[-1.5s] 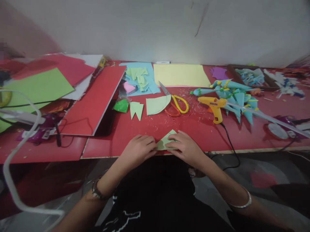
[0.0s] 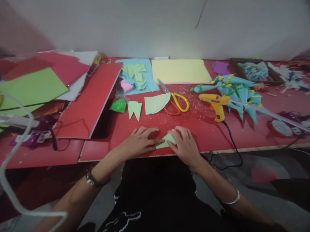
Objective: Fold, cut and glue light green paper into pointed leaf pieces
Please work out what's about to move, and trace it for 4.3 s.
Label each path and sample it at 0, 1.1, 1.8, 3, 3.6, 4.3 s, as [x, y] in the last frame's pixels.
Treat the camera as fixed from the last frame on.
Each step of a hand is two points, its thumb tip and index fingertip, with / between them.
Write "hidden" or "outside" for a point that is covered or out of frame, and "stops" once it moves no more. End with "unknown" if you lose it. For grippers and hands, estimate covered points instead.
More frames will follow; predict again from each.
light green folded paper cone: [166, 141] [168, 140] [167, 137] [166, 131] [165, 128] [164, 129]
yellow hot glue gun: [216, 103] [216, 103] [216, 103] [220, 101] [191, 130] [187, 132]
left hand: [154, 147]/[164, 141] [150, 148]/[162, 138] [157, 158]/[166, 141] [158, 143]/[167, 138] [158, 142]/[165, 135] [157, 143]/[164, 134]
right hand: [168, 141]/[166, 134] [186, 151]/[177, 143] [174, 139]/[169, 141] [221, 111]/[220, 105] [188, 138]/[196, 131] [192, 138]/[191, 131]

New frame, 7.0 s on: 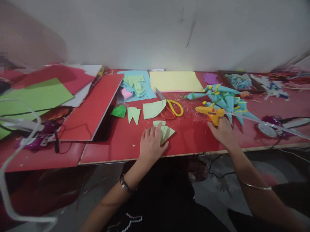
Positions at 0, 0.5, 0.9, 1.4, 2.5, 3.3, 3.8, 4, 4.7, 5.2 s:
light green folded paper cone: [164, 131] [160, 131] [160, 131] [158, 130] [158, 130] [156, 131] [156, 132] [156, 132] [157, 130] [158, 130]
left hand: [166, 141]/[161, 123] [158, 140]/[158, 124] [153, 140]/[154, 122] [150, 138]/[151, 120] [143, 146]/[150, 141] [147, 144]/[152, 141] [144, 143]/[146, 145] [143, 141]/[145, 141] [147, 144]/[146, 147] [143, 143]/[141, 149]

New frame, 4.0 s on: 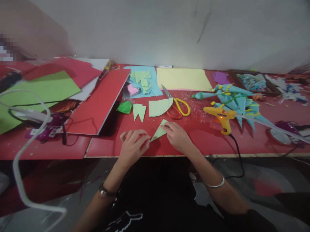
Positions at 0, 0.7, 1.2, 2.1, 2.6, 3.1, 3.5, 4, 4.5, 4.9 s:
left hand: [148, 139]/[150, 138] [152, 142]/[151, 144] [148, 141]/[146, 147] [148, 140]/[146, 146] [150, 141]/[152, 143] [150, 142]/[150, 146] [150, 142]/[149, 145] [145, 138]/[145, 142] [148, 138]/[144, 142] [151, 142]/[150, 136]
right hand: [169, 132]/[161, 126] [164, 140]/[158, 135] [163, 143]/[152, 139] [161, 145]/[151, 143] [167, 137]/[157, 134] [170, 133]/[160, 127] [169, 132]/[161, 126] [166, 131]/[164, 123] [163, 133]/[163, 124] [162, 133]/[162, 126]

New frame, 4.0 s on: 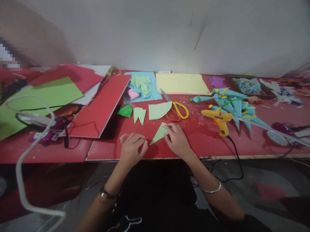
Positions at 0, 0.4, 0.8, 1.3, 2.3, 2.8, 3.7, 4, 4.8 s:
light green folded paper cone: [160, 133] [161, 133] [160, 133] [161, 134] [163, 126] [168, 127] [161, 132] [162, 128] [150, 121]
left hand: [145, 140]/[146, 145] [149, 140]/[144, 144] [151, 145]/[150, 139] [149, 148]/[150, 145] [151, 139]/[151, 147] [151, 138]/[152, 147] [159, 131]/[156, 133] [157, 125]/[156, 132] [147, 125]/[146, 129]
right hand: [166, 134]/[164, 126] [163, 136]/[163, 126] [162, 136]/[162, 129] [168, 135]/[164, 126] [171, 129]/[174, 121] [166, 127]/[166, 133] [158, 134]/[157, 135] [159, 132]/[161, 139] [172, 111]/[172, 109]

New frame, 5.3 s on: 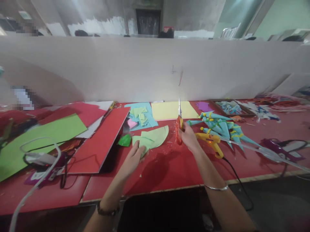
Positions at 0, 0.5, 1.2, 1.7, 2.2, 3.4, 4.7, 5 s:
light green folded paper cone: [146, 142] [144, 130] [141, 119] [140, 118] [148, 125] [149, 133] hidden [132, 116]
scissors with yellow and red handles: [180, 121] [181, 139] [175, 154] [174, 155] stops
left hand: [145, 146]/[144, 150] [144, 132]/[141, 142] [147, 121]/[144, 128] [144, 123]/[143, 131] [150, 129]/[145, 138] [150, 135]/[140, 147] unknown
right hand: [176, 128]/[176, 126] [177, 146]/[174, 145] [169, 164]/[177, 162] [167, 167]/[178, 162] [168, 168]/[179, 163] [167, 169]/[180, 165] [169, 163]/[182, 165] [168, 162]/[179, 164]

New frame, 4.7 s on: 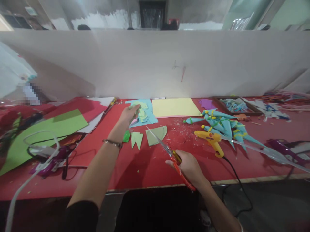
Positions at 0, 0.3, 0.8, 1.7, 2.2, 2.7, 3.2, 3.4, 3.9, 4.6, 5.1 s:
light green folded paper cone: hidden [132, 112] [133, 139] stops
scissors with yellow and red handles: [172, 156] [171, 154] [175, 149] [176, 138] [171, 132] stops
light green quarter-circle paper: [156, 135] [156, 135] [156, 135] [158, 132] [149, 124] [147, 133] [154, 152] [156, 157] stops
right hand: [166, 160]/[179, 163] [165, 159]/[176, 161] [171, 153]/[180, 157] [172, 140]/[178, 147] [169, 135]/[175, 135] [169, 133]/[166, 130] [171, 159]/[166, 160] [168, 166]/[166, 168] [168, 169]/[169, 167] [173, 161]/[172, 164] [169, 165]/[169, 168]

